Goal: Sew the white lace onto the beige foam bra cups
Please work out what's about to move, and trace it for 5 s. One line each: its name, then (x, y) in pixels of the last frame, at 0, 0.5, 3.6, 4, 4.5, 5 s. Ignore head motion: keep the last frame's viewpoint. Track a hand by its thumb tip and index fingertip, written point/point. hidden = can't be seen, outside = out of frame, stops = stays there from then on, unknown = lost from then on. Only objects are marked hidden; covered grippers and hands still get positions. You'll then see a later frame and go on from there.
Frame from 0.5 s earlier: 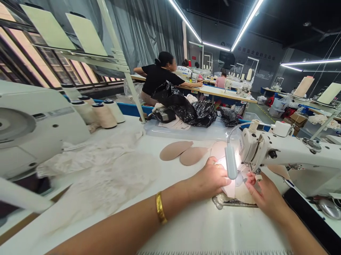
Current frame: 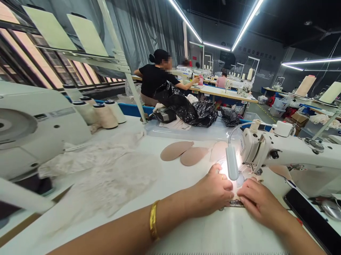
white lace piece: (228, 181) (225, 170) hidden hidden hidden hidden
white lace piece: hidden hidden (172, 189) outside (180, 250) (200, 238)
red thread snips: (297, 220) (297, 220) (297, 220) (297, 220) (273, 213) (221, 226)
right hand: (243, 197)/(239, 201) (243, 190)/(237, 188) (213, 238)/(219, 200) (234, 208)/(227, 199) (268, 207)/(264, 214) (235, 218)/(233, 222)

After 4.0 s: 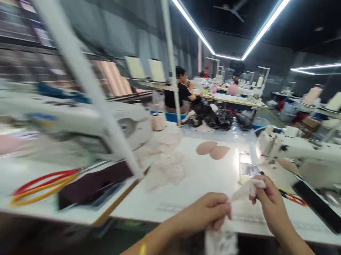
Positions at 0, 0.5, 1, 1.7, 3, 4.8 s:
white lace piece: (228, 220) (220, 207) (231, 203) (244, 198) (237, 203) (247, 180)
beige foam bra cup: (206, 147) (206, 147) (206, 147) (206, 147) (211, 146) (247, 177)
red thread snips: (293, 198) (282, 192) (246, 193) (296, 202) stops
left hand: (236, 205)/(231, 219) (237, 191)/(238, 177) unknown
right hand: (254, 183)/(248, 181) (279, 191)/(276, 197) (254, 195)/(252, 199) (250, 183)/(246, 178) (246, 176)/(245, 185) (250, 184)/(246, 187)

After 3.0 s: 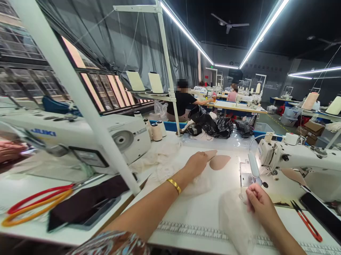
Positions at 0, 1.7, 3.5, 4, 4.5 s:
white lace piece: (238, 218) (248, 191) (239, 173) (237, 171) (240, 198)
beige foam bra cup: (209, 154) (248, 188) (245, 178) (243, 176) (242, 193)
left hand: (210, 160)/(210, 162) (244, 196)/(240, 199) (250, 183)/(246, 187) (248, 180)/(246, 181) (230, 195)/(238, 190)
right hand: (247, 187)/(247, 197) (251, 195)/(247, 199) (260, 189)/(252, 188) (261, 190)/(255, 189) (246, 190)/(247, 180)

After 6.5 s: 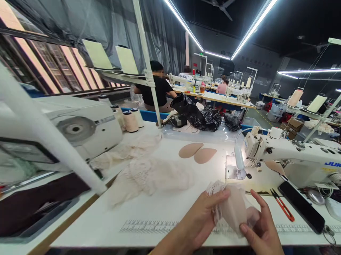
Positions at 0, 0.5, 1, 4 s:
white lace piece: (223, 202) (234, 207) (236, 205) (237, 180)
beige foam bra cup: (233, 207) (236, 186) (236, 187) (234, 172)
left hand: (237, 203)/(241, 201) (221, 196)/(231, 207) (225, 194)/(232, 204) (232, 191)/(231, 185)
right hand: (246, 220)/(252, 192) (246, 183)/(237, 187) (247, 182)/(238, 183) (250, 184)/(241, 176)

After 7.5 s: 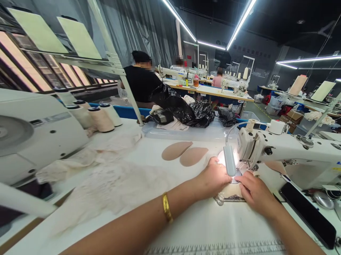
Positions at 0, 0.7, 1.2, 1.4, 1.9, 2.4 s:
white lace piece: (120, 186) (133, 201) (187, 230) (183, 236) (183, 231) (185, 216)
left hand: (227, 177)/(224, 184) (163, 220)/(169, 215) (178, 211)/(179, 208) (181, 202)/(183, 206) (195, 172)/(198, 169) (196, 152)/(194, 156)
right hand: (243, 185)/(235, 184) (240, 191)/(236, 193) (210, 203)/(206, 194) (207, 200)/(203, 201) (207, 197)/(209, 201) (209, 193)/(207, 187)

